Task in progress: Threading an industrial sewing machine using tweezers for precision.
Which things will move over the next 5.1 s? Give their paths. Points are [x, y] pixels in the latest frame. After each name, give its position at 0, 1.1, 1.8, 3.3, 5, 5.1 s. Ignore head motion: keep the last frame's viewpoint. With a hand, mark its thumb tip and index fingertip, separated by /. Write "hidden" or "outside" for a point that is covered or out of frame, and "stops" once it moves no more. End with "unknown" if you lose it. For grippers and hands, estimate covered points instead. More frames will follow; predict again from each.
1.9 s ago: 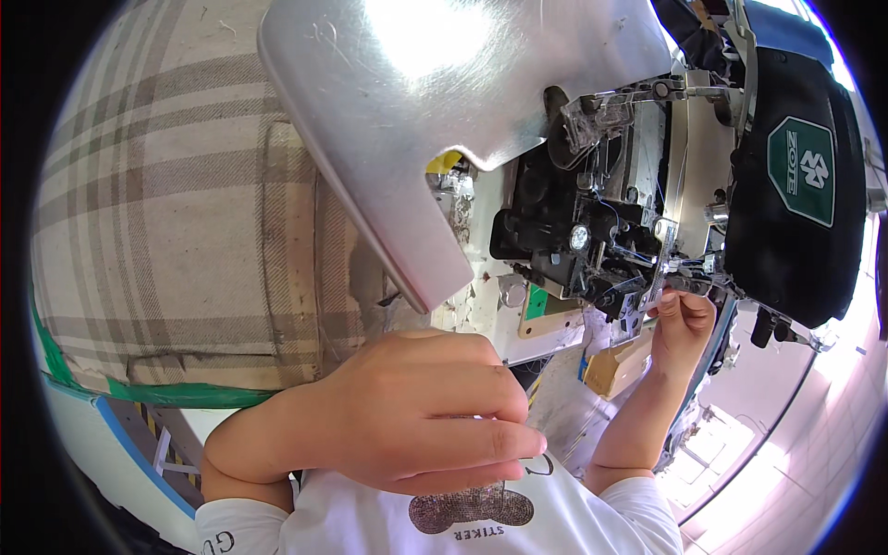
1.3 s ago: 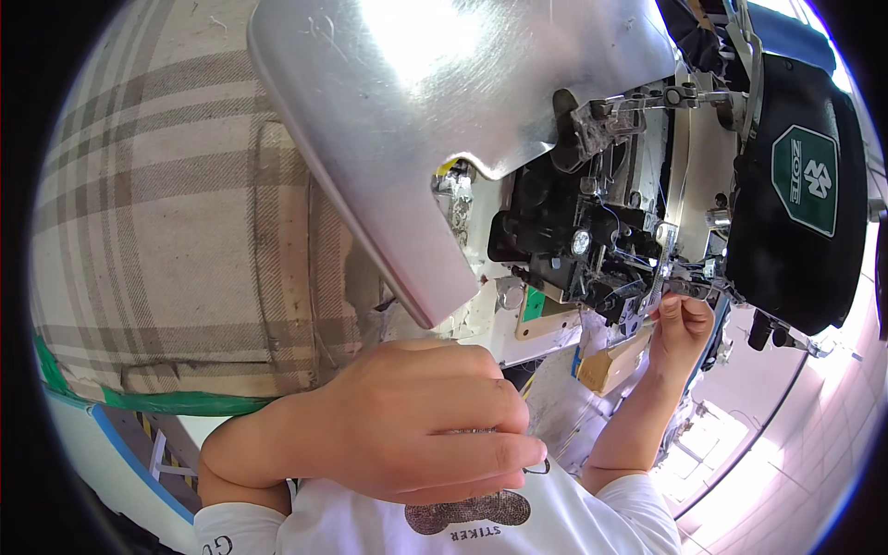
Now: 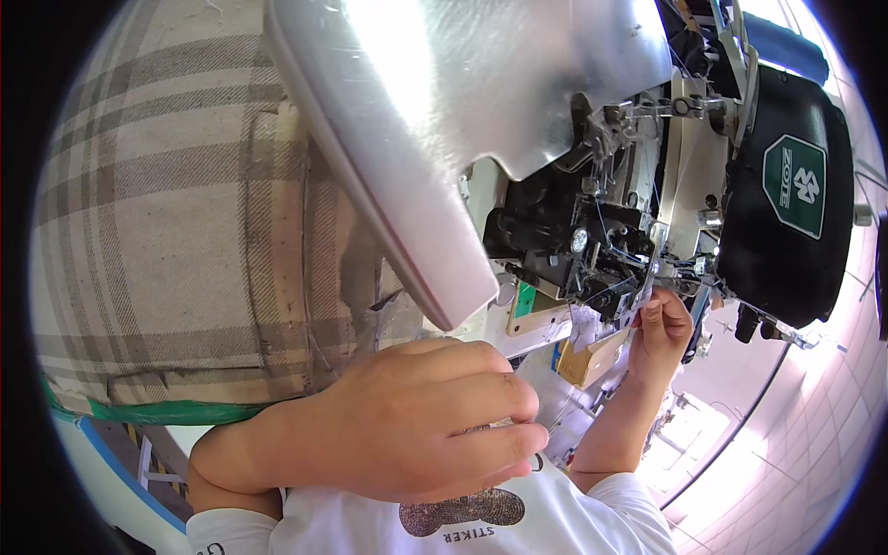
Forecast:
curved metal tweezers: [648, 282] [676, 292] [667, 288] [725, 400] [575, 320] [547, 299]
left hand: [520, 461]/[544, 437] [503, 459]/[513, 441] [505, 460]/[515, 438] [623, 353]/[630, 346] [614, 368]/[617, 364] [605, 368]/[604, 361]
right hand: [648, 300]/[641, 294] [658, 301]/[660, 291] [656, 304]/[654, 298] [712, 415]/[717, 408] [611, 371]/[631, 335] [541, 369]/[561, 309]

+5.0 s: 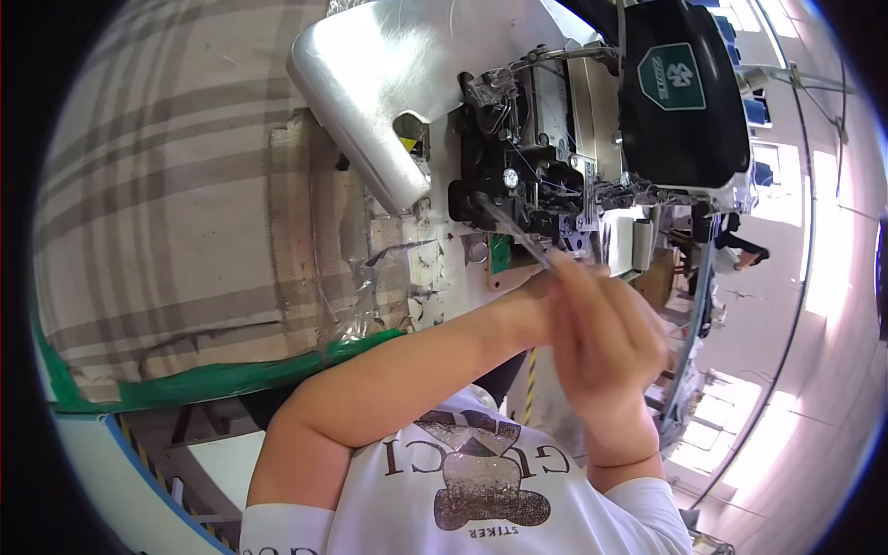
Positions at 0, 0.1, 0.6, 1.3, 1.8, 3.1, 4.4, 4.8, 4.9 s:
curved metal tweezers: [530, 246] [510, 242] [514, 270] [588, 294] [633, 345] hidden hidden hidden hidden
thin sewing thread: hidden hidden hidden hidden [613, 339] [604, 329] [610, 304] [611, 308] [612, 312]
black machine handwheel: hidden hidden hidden [669, 193] [669, 193] [650, 178] [643, 181] [637, 178] [636, 177]
left hand: [606, 319]/[609, 316] [597, 320]/[595, 315] [572, 312]/[574, 305] [539, 387]/[553, 381] [599, 333]/[615, 331] [595, 327]/[607, 322] [599, 309]/[616, 300] [601, 312]/[617, 304] [603, 317]/[618, 308]
right hand: [578, 289]/[579, 245] [522, 309]/[522, 246] [511, 314]/[520, 299] [585, 305]/[569, 298] [619, 345]/[615, 350] [669, 151]/[652, 139] [670, 146]/[651, 141] stops

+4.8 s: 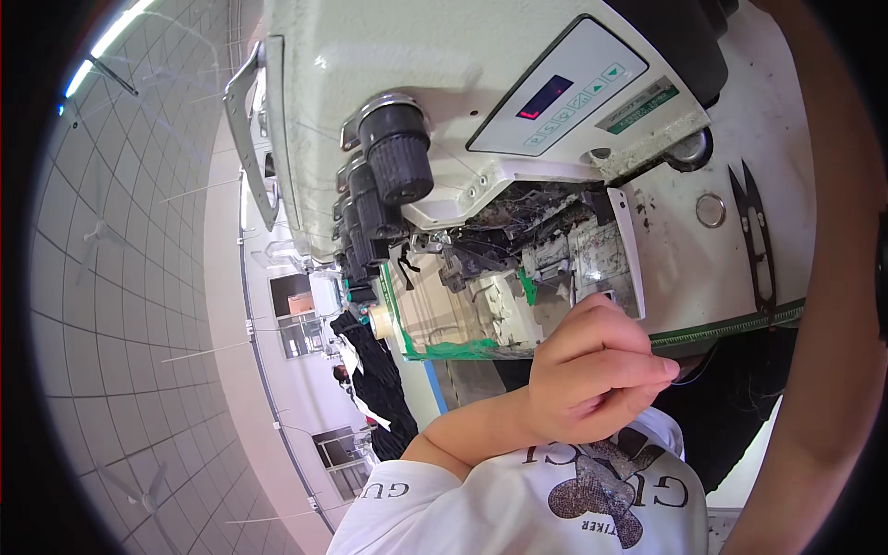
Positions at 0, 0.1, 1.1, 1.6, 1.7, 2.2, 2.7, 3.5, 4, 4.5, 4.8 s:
curved metal tweezers: hidden hidden [671, 352] [586, 376] [580, 374] [543, 299] [496, 256] [497, 251] stops
thin sewing thread: [692, 375] [686, 384] [553, 343] [522, 347] [516, 344] [483, 284] [459, 254] [462, 248] [462, 248] hidden hidden
black machine handwheel: [727, 8] [726, 7] outside outside outside hidden hidden hidden hidden hidden hidden
left hand: [662, 376]/[675, 368] [657, 385]/[665, 378] [517, 338]/[528, 339] [505, 347]/[522, 346] [501, 346]/[517, 348] [508, 349]/[526, 303] [513, 346]/[525, 305] [513, 345]/[524, 305] [509, 346]/[522, 306] [513, 343]/[523, 305] [516, 342]/[525, 305]
right hand: outside outside [681, 367]/[686, 351] [598, 382]/[604, 387] [592, 381]/[597, 386] [566, 314]/[577, 321] [530, 259]/[538, 261] [527, 254]/[535, 256] [529, 254]/[537, 256] [525, 254]/[531, 257] [525, 256]/[529, 254]

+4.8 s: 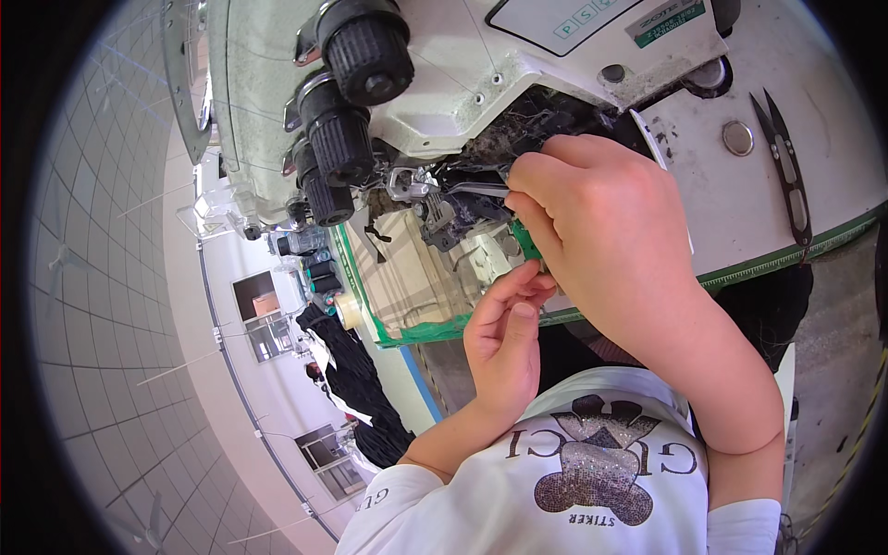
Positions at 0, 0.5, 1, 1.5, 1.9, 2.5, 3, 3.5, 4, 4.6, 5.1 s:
curved metal tweezers: [495, 190] [495, 191] [496, 189] [495, 191] [493, 190] [492, 185] [488, 182] [653, 250] [688, 357] [516, 202] [495, 186]
thin sewing thread: hidden hidden hidden hidden hidden hidden hidden hidden [591, 348] [501, 348] [504, 328]
left hand: [522, 308]/[525, 263] [522, 309]/[527, 264] [522, 311]/[527, 265] [522, 312]/[526, 266] [519, 313]/[524, 266] [514, 311]/[515, 262] [511, 309]/[510, 259] [495, 314]/[484, 258] [501, 338]/[536, 315] [553, 407]/[582, 412] [519, 361]/[536, 348]
right hand: [533, 197]/[539, 192] [532, 194]/[539, 192] [535, 192]/[542, 193] [532, 192]/[544, 193] [531, 192]/[543, 193] [531, 190]/[542, 187] [524, 186]/[533, 180] [676, 275]/[698, 271] [699, 367]/[709, 359] [556, 212]/[566, 197] [554, 205]/[549, 201]

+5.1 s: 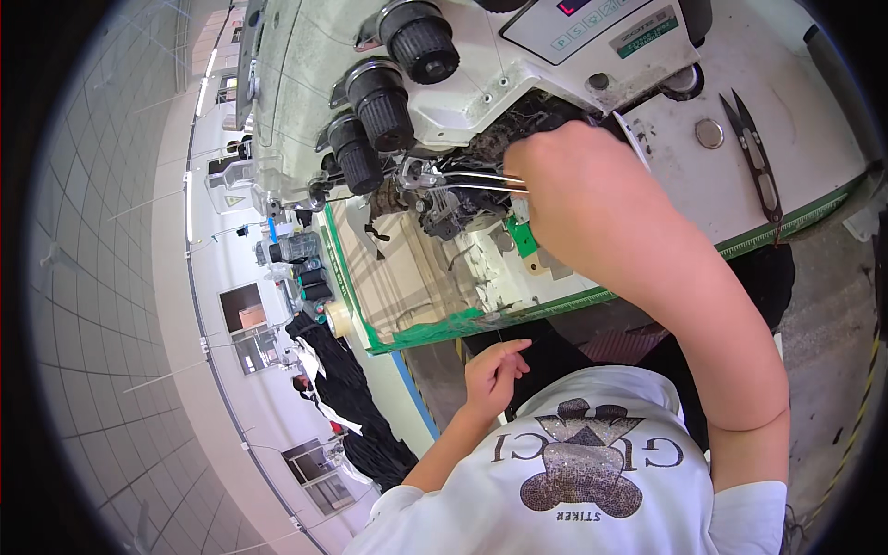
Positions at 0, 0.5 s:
curved metal tweezers: [493, 182] [518, 178]
right hand: [546, 198]/[542, 195] [531, 203]/[527, 208]

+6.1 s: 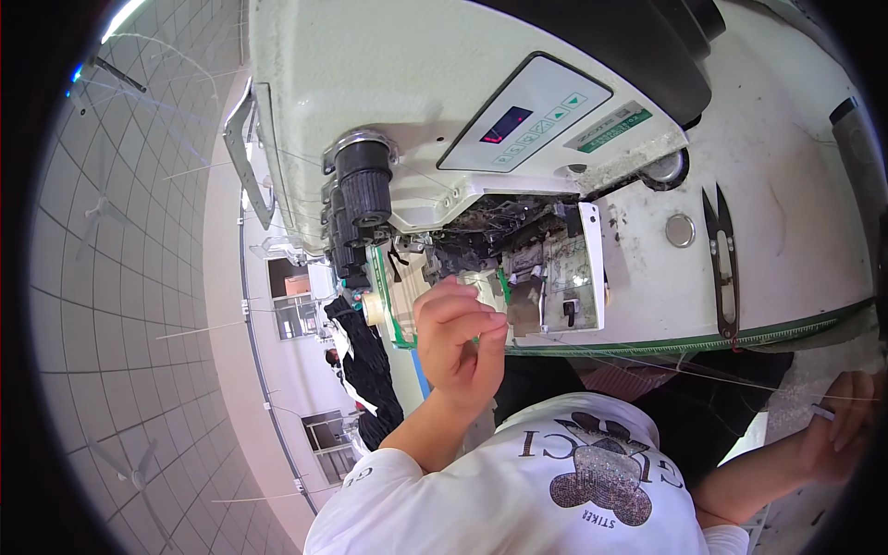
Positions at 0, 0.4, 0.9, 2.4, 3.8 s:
curved metal tweezers: hidden hidden hidden [633, 415] [552, 420]
black thread snips: [723, 261] [723, 261] [723, 261] [550, 395] [522, 383]
thin sewing thread: [666, 366] [685, 377] [661, 381] [523, 339] [529, 321]
left hand: [505, 316]/[498, 316] [507, 315]/[498, 314] [520, 306]/[511, 305] [511, 314]/[505, 314] [524, 322]/[514, 320]

